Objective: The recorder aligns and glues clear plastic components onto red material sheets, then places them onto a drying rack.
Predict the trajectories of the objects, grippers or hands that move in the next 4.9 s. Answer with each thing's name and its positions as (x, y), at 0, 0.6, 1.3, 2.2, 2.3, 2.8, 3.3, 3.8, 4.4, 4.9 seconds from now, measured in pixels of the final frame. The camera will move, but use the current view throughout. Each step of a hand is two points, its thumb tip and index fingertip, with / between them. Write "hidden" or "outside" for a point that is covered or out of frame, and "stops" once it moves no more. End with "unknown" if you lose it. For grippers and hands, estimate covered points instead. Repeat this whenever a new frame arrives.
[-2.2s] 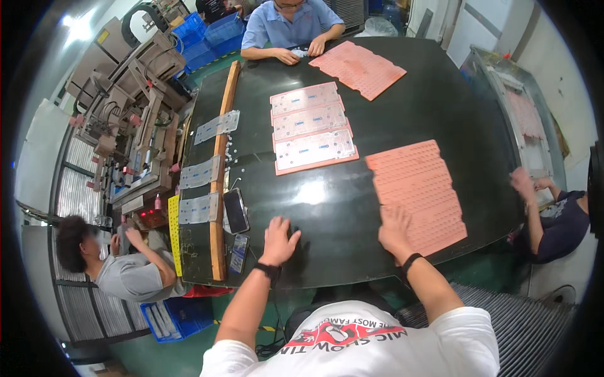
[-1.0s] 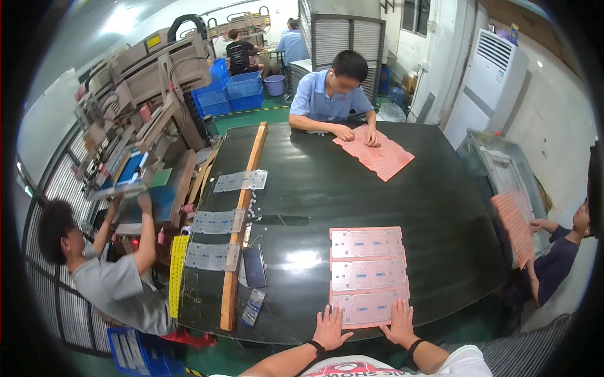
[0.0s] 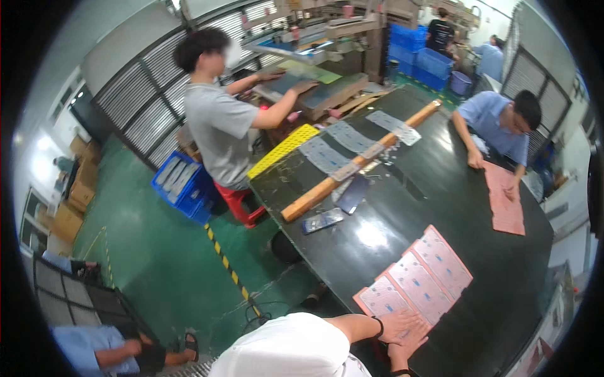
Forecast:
clear plastic sheet with white dots: (442, 261) (442, 261) (442, 261) (442, 261) (442, 261) (442, 261) (442, 261) (437, 269) (479, 293) hidden
left hand: (403, 343)/(416, 317) (390, 306)/(401, 278) (410, 305)/(420, 277) (438, 295)/(447, 269) (439, 294)/(448, 268) (427, 282)/(433, 253) (392, 265)/(398, 239) (360, 278)/(370, 253) (353, 270)/(364, 247) (356, 257)/(366, 239)
right hand: (394, 331)/(420, 323) (406, 321)/(425, 315) (416, 307)/(441, 304) (439, 280)/(460, 279) unknown

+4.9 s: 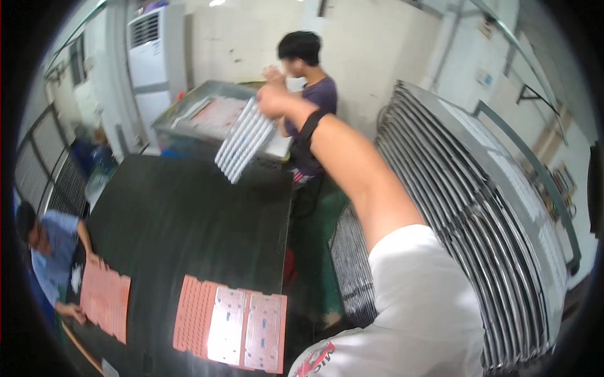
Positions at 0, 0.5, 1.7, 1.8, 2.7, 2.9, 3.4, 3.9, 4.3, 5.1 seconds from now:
clear plastic sheet with white dots: (245, 139) (439, 94) hidden hidden hidden hidden hidden (449, 118) stops
clear plastic sheet with white dots: (227, 325) (227, 325) (234, 315) (234, 313) (243, 201) (288, 130) (499, 156) (502, 187) stops
left hand: outside outside (239, 376)/outside (240, 375)/(217, 376) outside outside (226, 347)/(204, 344) (228, 324)/(203, 317) (237, 374)/(213, 375) (238, 375)/(214, 376)
right hand: (272, 99)/(271, 95) (444, 107)/(442, 110) (227, 349)/(225, 337) (224, 351)/(223, 340) (244, 181)/(243, 177) (320, 96)/(321, 98) (536, 182)/(533, 180) (543, 183)/(539, 188) (310, 292)/(309, 290) (257, 323)/(260, 320)

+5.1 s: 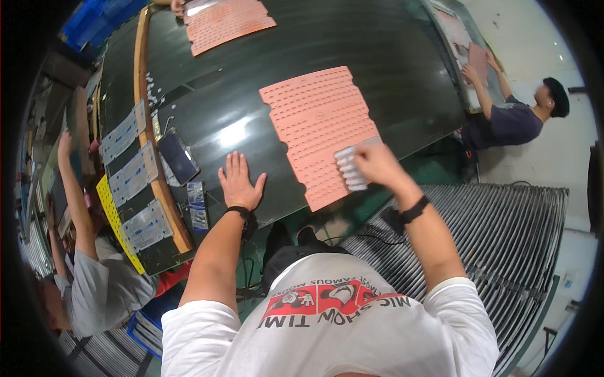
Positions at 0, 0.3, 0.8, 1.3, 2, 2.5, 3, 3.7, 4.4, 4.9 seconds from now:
clear plastic sheet with white dots: (356, 165) (413, 155) (525, 186) outside outside outside stops
left hand: (263, 175)/(241, 154) (255, 177)/(234, 156) (418, 254)/(433, 229) (480, 365)/(504, 340) outside/(489, 361) (484, 373)/(503, 361) (484, 369)/(507, 355) (463, 309)/(471, 290) (438, 298)/(444, 282) (411, 297)/(420, 286)
right hand: (356, 158)/(357, 158) (446, 148)/(447, 151) (564, 198)/(560, 207) unknown

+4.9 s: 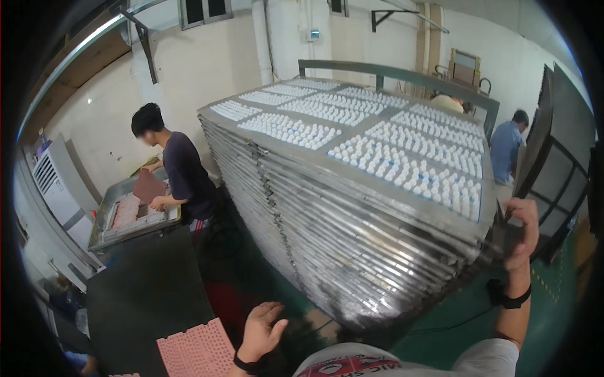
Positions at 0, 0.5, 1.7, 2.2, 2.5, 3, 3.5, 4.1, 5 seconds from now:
metal drying rack: (344, 198) (344, 198) (370, 212) (378, 202) (377, 207) (369, 206) (392, 217) (366, 232) (400, 250)
left hand: (287, 321)/(282, 308) (334, 346)/(332, 330) (358, 325)/(330, 324) (361, 337)/(326, 342) (338, 341)/(303, 346) (340, 319)/(313, 316) (393, 327)/(350, 323) (448, 323)/(414, 326) (513, 310)/(489, 320)
right hand: (519, 246)/(513, 213) (508, 252)/(502, 252) (472, 240)/(472, 241) (465, 136)/(451, 140) (459, 135)/(451, 149) (457, 138)/(440, 141) (479, 143)/(464, 140) (425, 125)/(417, 125) (413, 191)/(393, 188)

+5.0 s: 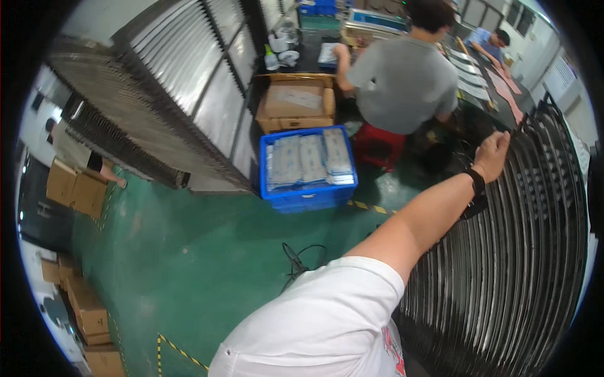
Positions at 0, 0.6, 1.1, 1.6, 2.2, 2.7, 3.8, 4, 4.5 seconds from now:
metal drying rack: (500, 264) (452, 298) (394, 324) (329, 347) (278, 330) (216, 328) (171, 314) (162, 309) (137, 294)
left hand: (506, 134)/(503, 146) (395, 142)/(407, 157) (255, 151)/(267, 157) (71, 191)/(122, 145) (104, 171)/(130, 150) (81, 238)/(95, 216) (109, 299)/(120, 290) (109, 308)/(119, 300) (93, 300)/(99, 293)
right hand: (533, 294)/(538, 291) (479, 276)/(496, 262) outside unknown

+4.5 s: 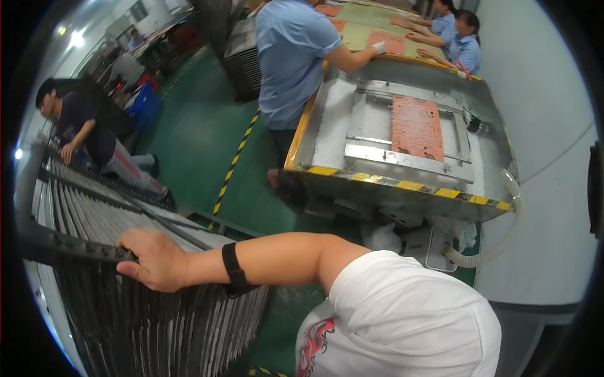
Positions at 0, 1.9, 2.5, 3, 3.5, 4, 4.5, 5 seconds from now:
metal drying rack: (142, 292) (159, 370) (159, 370) (159, 370) (159, 370) (159, 370) (159, 370) hidden
left hand: (118, 347)/(122, 341) (249, 249)/(251, 253) (181, 190)/(184, 194) (149, 184)/(149, 189) (127, 171)/(128, 173) (117, 166)/(119, 168) (109, 170)/(110, 176) (105, 160)/(107, 164)
right hand: (119, 275)/(124, 255) (246, 221)/(250, 216) (289, 164)/(292, 164) (207, 150)/(213, 150) (193, 155)/(197, 155) (201, 154)/(204, 153) (147, 150)/(150, 150) (174, 137)/(176, 136)

